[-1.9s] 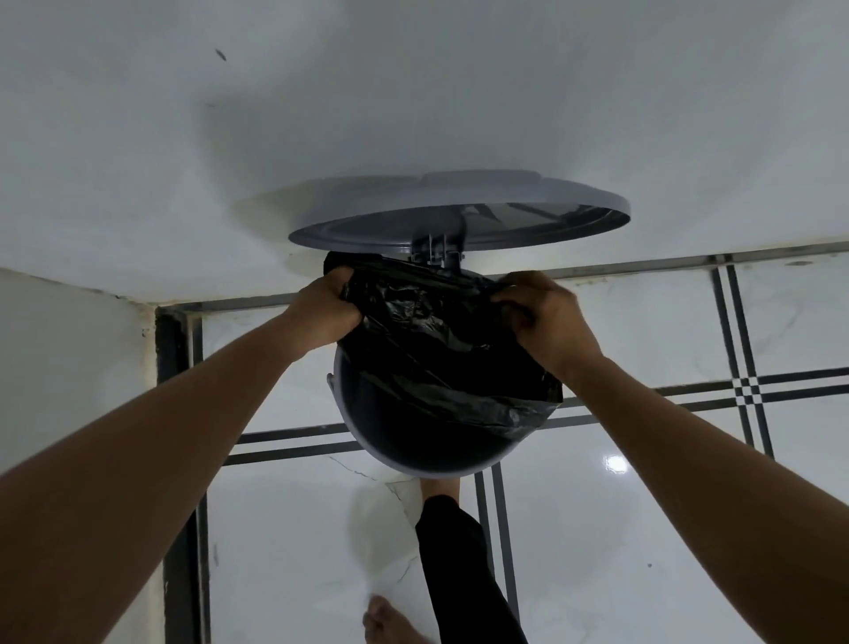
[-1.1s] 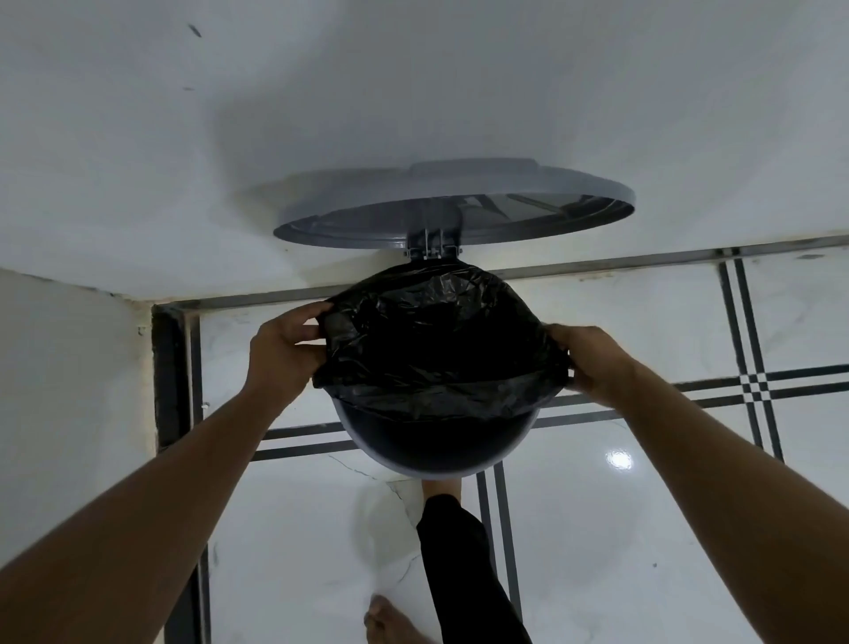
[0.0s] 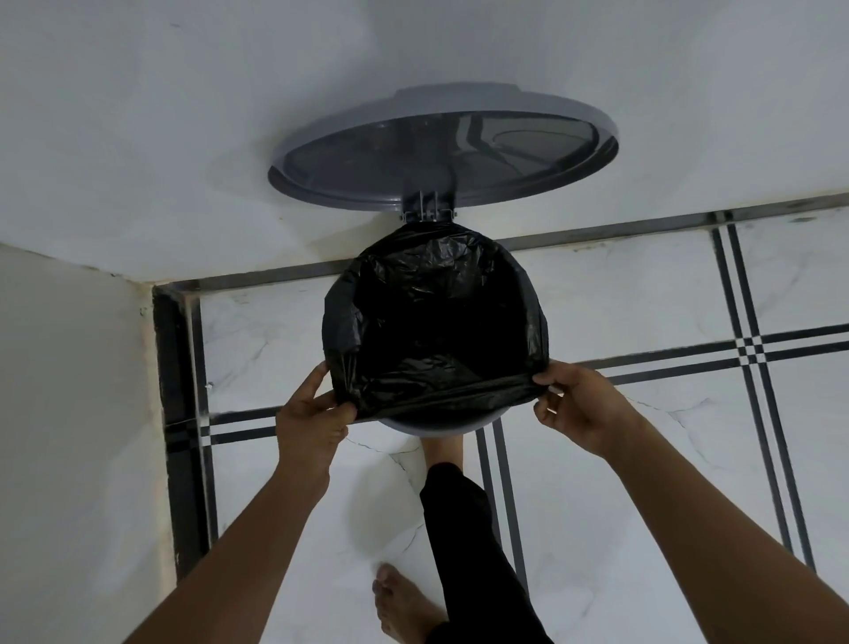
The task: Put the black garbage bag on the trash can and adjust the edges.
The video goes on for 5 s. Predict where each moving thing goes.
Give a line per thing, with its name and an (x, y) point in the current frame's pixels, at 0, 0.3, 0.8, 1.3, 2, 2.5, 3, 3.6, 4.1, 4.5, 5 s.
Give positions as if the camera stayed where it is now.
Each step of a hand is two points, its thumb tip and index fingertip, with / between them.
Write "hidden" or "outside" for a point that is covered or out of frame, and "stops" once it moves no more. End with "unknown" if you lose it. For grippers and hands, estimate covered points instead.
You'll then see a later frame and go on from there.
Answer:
left hand: (354, 415)/(337, 363) (365, 413)/(369, 405) (379, 426)/(377, 416) (352, 395)/(342, 384) (336, 391)/(337, 369) (336, 368)/(343, 366) (320, 354)/(352, 361) (341, 364)/(348, 365) (322, 354)/(351, 349) (329, 352)/(353, 351) (340, 360)/(344, 364)
right hand: (534, 384)/(534, 370) (528, 399)/(527, 385) (516, 414)/(507, 396) (535, 366)/(515, 375) (540, 350)/(536, 337) (541, 325)/(523, 343) (533, 334)/(522, 343) (540, 344)/(527, 350) (419, 346)/(420, 347) (420, 343)/(430, 330) (414, 349)/(423, 342)

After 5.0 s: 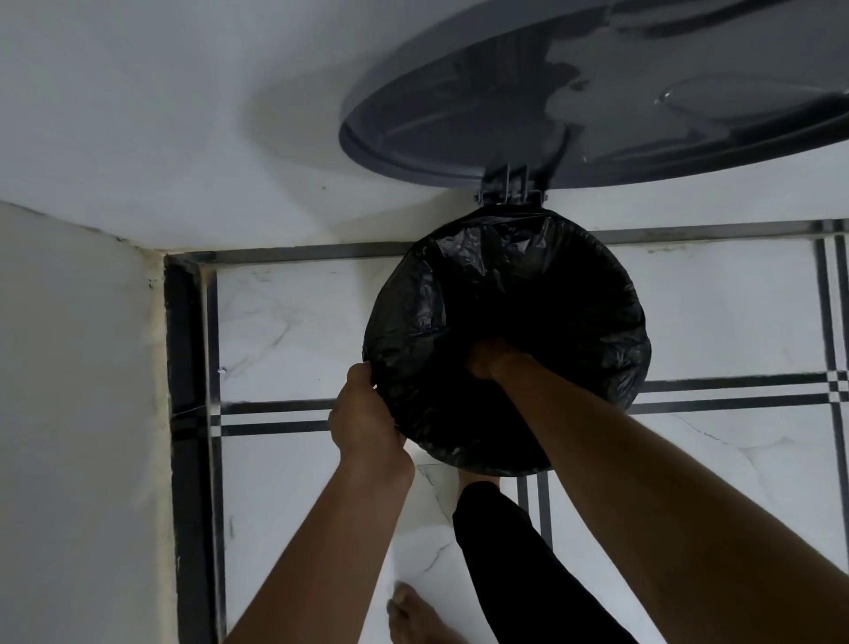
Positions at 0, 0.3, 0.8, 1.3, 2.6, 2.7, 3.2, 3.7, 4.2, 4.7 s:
left hand: (383, 369)/(389, 376) (372, 384)/(384, 378) (369, 377)/(399, 384) (385, 394)/(375, 378) (367, 372)/(378, 373) (374, 368)/(380, 370) (363, 361)/(395, 369) (358, 361)/(396, 368) (347, 352)/(374, 369) (422, 214)/(416, 251)
right hand: (461, 354)/(469, 345) (470, 366)/(479, 388) (644, 388)/(632, 384) (629, 379)/(615, 368) (633, 370)/(622, 372) (634, 367)/(621, 369) (652, 350)/(611, 374) (661, 350)/(593, 370) (668, 353)/(636, 368) (558, 211)/(559, 234)

